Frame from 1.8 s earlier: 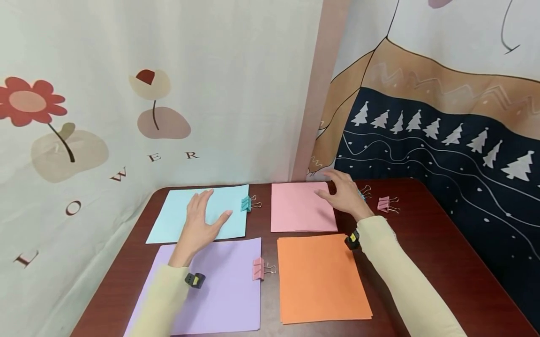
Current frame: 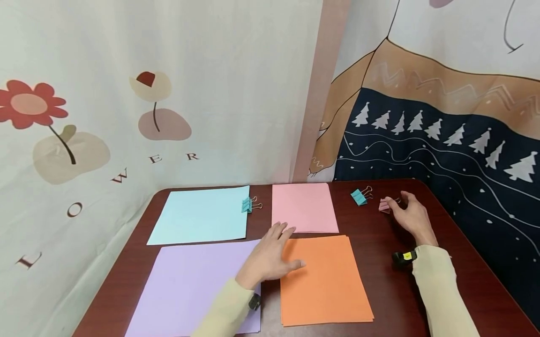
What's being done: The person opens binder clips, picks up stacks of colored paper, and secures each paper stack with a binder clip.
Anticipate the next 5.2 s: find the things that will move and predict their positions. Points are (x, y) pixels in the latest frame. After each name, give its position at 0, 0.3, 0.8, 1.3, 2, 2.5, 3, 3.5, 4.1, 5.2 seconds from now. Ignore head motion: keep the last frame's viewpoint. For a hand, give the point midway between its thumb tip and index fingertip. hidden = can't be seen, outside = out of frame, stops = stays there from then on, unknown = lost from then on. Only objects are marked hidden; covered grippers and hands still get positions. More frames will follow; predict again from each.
orange paper stack: (323, 278) (323, 278) (323, 278) (323, 278) (323, 278) (324, 278) (325, 277) (323, 274) (324, 270) (307, 239)
pink binder clip: (385, 205) (385, 205) (386, 205) (384, 205) (384, 204) (386, 204) (385, 205) (384, 200) (387, 195) (379, 187)
left hand: (292, 245) (294, 255) (292, 261) (293, 259) (290, 259) (292, 256) (285, 246) (288, 244) (296, 239) (272, 216)
right hand: (391, 194) (391, 198) (390, 197) (388, 197) (387, 197) (387, 196) (388, 197) (388, 197) (388, 192) (382, 187)

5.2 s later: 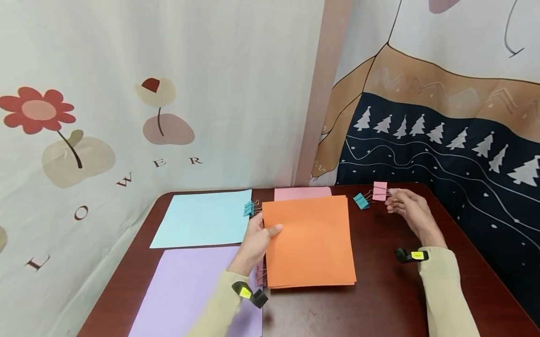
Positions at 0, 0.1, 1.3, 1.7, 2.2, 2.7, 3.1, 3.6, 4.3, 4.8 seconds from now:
orange paper stack: (309, 242) (304, 237) (283, 223) (284, 224) (286, 224) (286, 223) (287, 223) (297, 232) (311, 247) (319, 264)
pink binder clip: (381, 191) (375, 192) (344, 201) (338, 206) (332, 208) (327, 212) (326, 212) (334, 217) (346, 232) (352, 248)
left hand: (274, 219) (269, 216) (247, 203) (247, 204) (249, 205) (250, 205) (251, 205) (260, 208) (272, 220) (278, 236)
right hand: (384, 191) (380, 192) (348, 200) (341, 203) (336, 206) (330, 207) (328, 207) (338, 214) (347, 227) (355, 246)

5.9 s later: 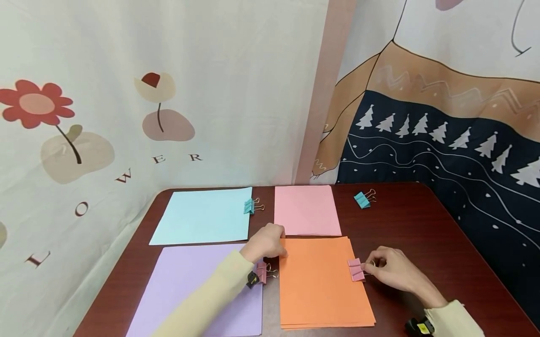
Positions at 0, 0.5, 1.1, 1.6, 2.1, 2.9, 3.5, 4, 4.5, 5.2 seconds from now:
left hand: (277, 251) (280, 234) (286, 207) (287, 200) (286, 203) (279, 203) (280, 203) (282, 203) (283, 204) (285, 193)
right hand: (357, 269) (356, 252) (365, 212) (368, 195) (365, 191) (364, 196) (360, 194) (360, 198) (361, 199) (364, 196)

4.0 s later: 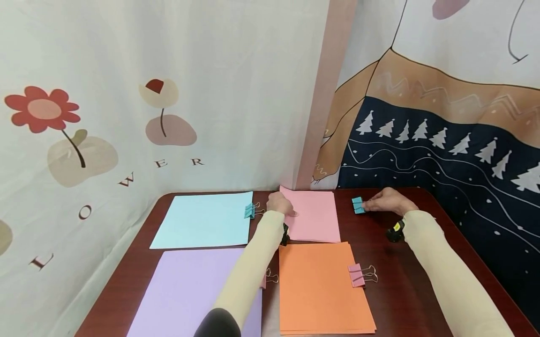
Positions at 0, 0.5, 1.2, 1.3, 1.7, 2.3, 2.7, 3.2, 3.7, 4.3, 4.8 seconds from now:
pink paper stack: (308, 215) (308, 214) (309, 208) (309, 207) (306, 200) (298, 200) (293, 200) (292, 203) (291, 206) (292, 208) (296, 210)
teal binder clip: (359, 205) (360, 204) (363, 200) (364, 199) (364, 197) (358, 195) (353, 195) (346, 197) (340, 201) (337, 202) (334, 205)
left hand: (282, 207) (283, 208) (286, 198) (286, 196) (281, 191) (273, 191) (268, 193) (267, 196) (267, 201) (269, 202) (271, 204)
right hand: (361, 203) (361, 204) (364, 201) (365, 200) (365, 198) (361, 196) (356, 197) (351, 200) (346, 202) (341, 202) (336, 204)

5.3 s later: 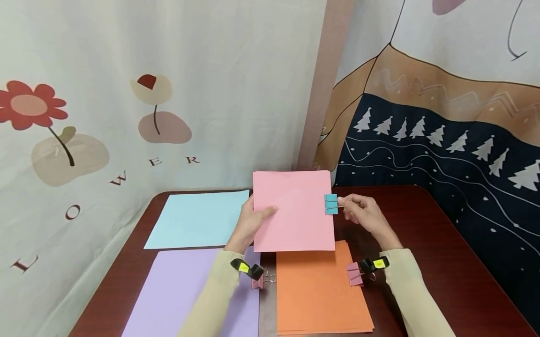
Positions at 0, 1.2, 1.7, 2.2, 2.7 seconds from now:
pink paper stack: (294, 211) (301, 198) (306, 204) (307, 211) (307, 212)
teal binder clip: (332, 204) (335, 190) (336, 194) (335, 203) (334, 204)
left hand: (266, 201) (271, 189) (277, 195) (278, 204) (277, 207)
right hand: (334, 203) (336, 188) (335, 192) (334, 201) (335, 203)

